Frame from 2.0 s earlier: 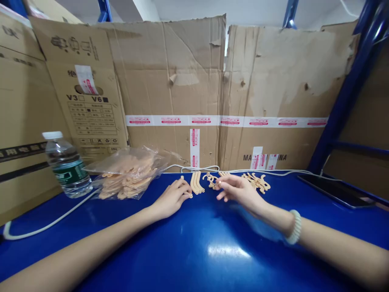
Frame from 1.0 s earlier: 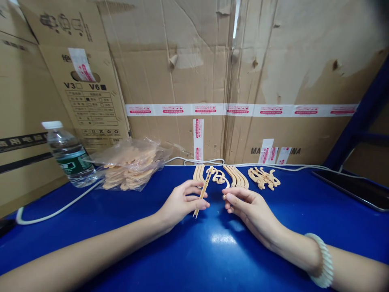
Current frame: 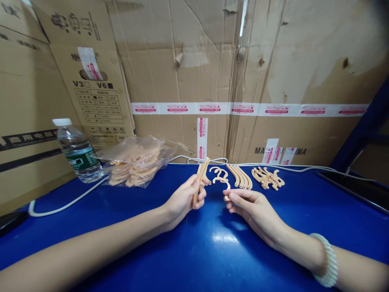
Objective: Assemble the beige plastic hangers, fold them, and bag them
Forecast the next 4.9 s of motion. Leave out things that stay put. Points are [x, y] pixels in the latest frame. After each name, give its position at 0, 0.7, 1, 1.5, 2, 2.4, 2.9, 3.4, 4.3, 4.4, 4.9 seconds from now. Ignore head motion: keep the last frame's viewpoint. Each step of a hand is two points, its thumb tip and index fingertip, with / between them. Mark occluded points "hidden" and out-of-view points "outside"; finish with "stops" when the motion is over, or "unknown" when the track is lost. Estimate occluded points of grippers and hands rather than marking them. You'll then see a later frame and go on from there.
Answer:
beige hanger hook: [226, 181] [236, 178] [235, 178] [234, 180] [234, 181] [234, 183] [237, 185] [231, 186] [225, 179] [225, 178] [217, 178]
beige hanger arm: [199, 182] [201, 194] [200, 196] [201, 198] [202, 200] [201, 201] [201, 199] [204, 193] [195, 186] stops
beige hanger arm: [247, 178] [247, 178] [247, 178] [247, 178] [247, 178] [247, 178] [247, 178] [247, 178] [241, 171] [241, 170] [233, 178]
left hand: [202, 178]/[207, 185] [214, 199]/[208, 197] [213, 198]/[206, 200] [215, 201]/[208, 202] [216, 204]/[209, 205] [216, 206]/[208, 206] [216, 204]/[207, 203] [223, 216]/[212, 197] [219, 206]/[217, 203] [219, 205]/[216, 202] [219, 204]/[214, 199]
right hand: [228, 196]/[225, 195] [227, 197]/[225, 200] [228, 195]/[228, 201] [228, 197]/[226, 202] [225, 201]/[227, 204] [223, 203]/[228, 207] [223, 202]/[227, 205] [220, 208]/[221, 210] [238, 184]/[232, 188] [239, 183]/[234, 187] [250, 178]/[240, 178]

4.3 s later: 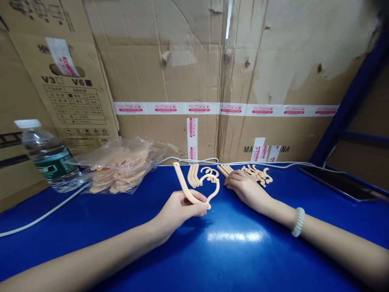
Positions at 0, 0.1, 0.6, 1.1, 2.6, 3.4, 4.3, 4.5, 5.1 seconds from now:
beige hanger hook: [216, 180] [215, 178] [207, 179] [207, 190] [212, 187] [217, 179] stops
beige hanger arm: [185, 189] [185, 188] [183, 189] [186, 196] [185, 197] [192, 196] [198, 202] [198, 200] [195, 200]
beige hanger arm: [231, 170] [231, 169] [223, 179] [227, 181] [233, 191] [233, 198] stops
left hand: [210, 208]/[207, 204] [210, 207]/[207, 203] [210, 206]/[204, 201] [211, 214]/[207, 209] [210, 215]/[207, 211] [177, 179]/[174, 181] [194, 209]/[197, 208] [193, 208]/[198, 206] [183, 198]/[186, 200]
right hand: [229, 184]/[223, 188] [229, 182]/[225, 187] [238, 178]/[229, 179] [220, 201]/[218, 188] [213, 213]/[216, 210] [242, 199]/[244, 197] [247, 195]/[246, 196] [247, 194]/[247, 196] [253, 196]/[253, 195]

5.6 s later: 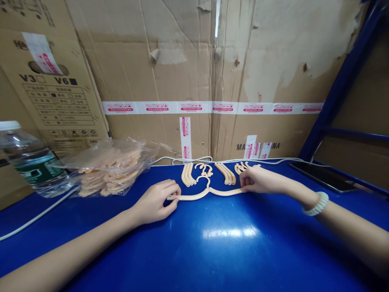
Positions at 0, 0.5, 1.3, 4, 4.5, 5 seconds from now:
beige hanger arm: [182, 175] [182, 175] [182, 175] [182, 175] [180, 173] [174, 176]
left hand: [177, 198]/[178, 201] [176, 198]/[178, 201] [175, 198]/[176, 201] [181, 189]/[189, 181] [179, 187]/[188, 182] [169, 184]/[181, 184]
right hand: [244, 189]/[244, 191] [245, 189]/[245, 192] [245, 189]/[245, 191] [229, 275]/[231, 256] [205, 167]/[202, 169] [199, 162]/[197, 164]

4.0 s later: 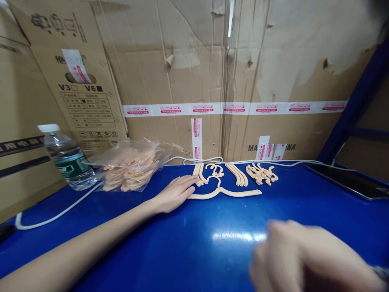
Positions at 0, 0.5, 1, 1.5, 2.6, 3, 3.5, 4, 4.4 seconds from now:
beige hanger hook: [213, 167] [213, 167] [211, 164] [231, 166] [239, 174] [227, 175] [225, 180] [227, 182] [227, 184]
beige hanger arm: [194, 172] [193, 172] [187, 174] [185, 173] [195, 196] [194, 198] [196, 202] stops
left hand: [194, 187]/[201, 179] [191, 185]/[200, 181] [182, 182]/[193, 183] [185, 177]/[189, 180] [212, 203]/[202, 200] [212, 202]/[200, 203] [216, 206]/[204, 210] [215, 209]/[203, 212] [219, 210]/[204, 212]
right hand: [248, 267]/[247, 252] [216, 167]/[213, 169] [210, 162]/[208, 164] [230, 167]/[227, 167] [223, 194]/[230, 187] [220, 195]/[221, 199] [219, 201]/[223, 203] stops

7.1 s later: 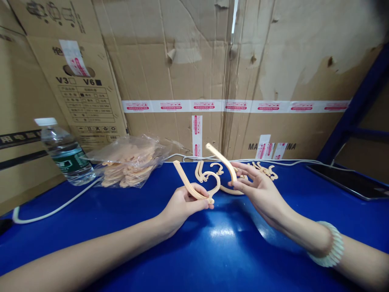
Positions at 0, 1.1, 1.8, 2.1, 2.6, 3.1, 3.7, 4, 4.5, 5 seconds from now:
beige hanger hook: [216, 178] hidden [212, 160] [217, 170] [218, 178] stops
beige hanger arm: [188, 187] [190, 194] [189, 180] [192, 191] [200, 193] stops
beige hanger arm: [226, 162] [233, 189] [239, 179] [237, 190] stops
left hand: [214, 203]/[207, 197] [217, 215]/[211, 209] [196, 179]/[191, 179] [188, 187]/[183, 186] [193, 199]/[194, 193] [194, 198]/[197, 196] [190, 196]/[189, 198] [185, 186]/[184, 190] [188, 182]/[185, 185] [185, 182]/[184, 185]
right hand: [230, 181]/[230, 164] [217, 215]/[219, 206] [235, 177]/[236, 179] [247, 191]/[247, 189] [253, 203]/[249, 194] [247, 198]/[246, 194] [247, 197]/[245, 190] [246, 172]/[247, 174] [248, 169]/[249, 173] [250, 169]/[253, 172]

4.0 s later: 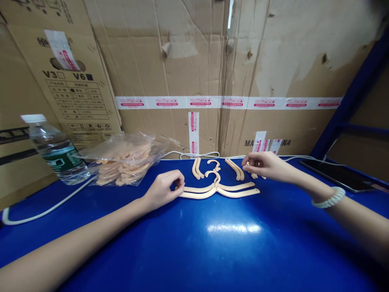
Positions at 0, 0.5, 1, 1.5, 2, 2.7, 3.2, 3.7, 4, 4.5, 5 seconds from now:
left hand: [182, 183]/[181, 187] [185, 179]/[182, 182] [182, 179]/[181, 182] [183, 177]/[179, 181] [181, 176]/[177, 182] [181, 175]/[185, 175] [177, 176]/[175, 180] [170, 183]/[176, 182] [166, 184]/[175, 181] [187, 175]/[197, 172] [191, 175]/[196, 178]
right hand: [242, 168]/[244, 169] [244, 165]/[245, 168] [246, 165]/[249, 168] [242, 164]/[254, 169] [245, 156]/[252, 161] [247, 159]/[257, 164] [266, 153]/[266, 154] [262, 153]/[261, 154] [261, 152]/[261, 154] [229, 165]/[224, 161] [216, 164]/[214, 166]

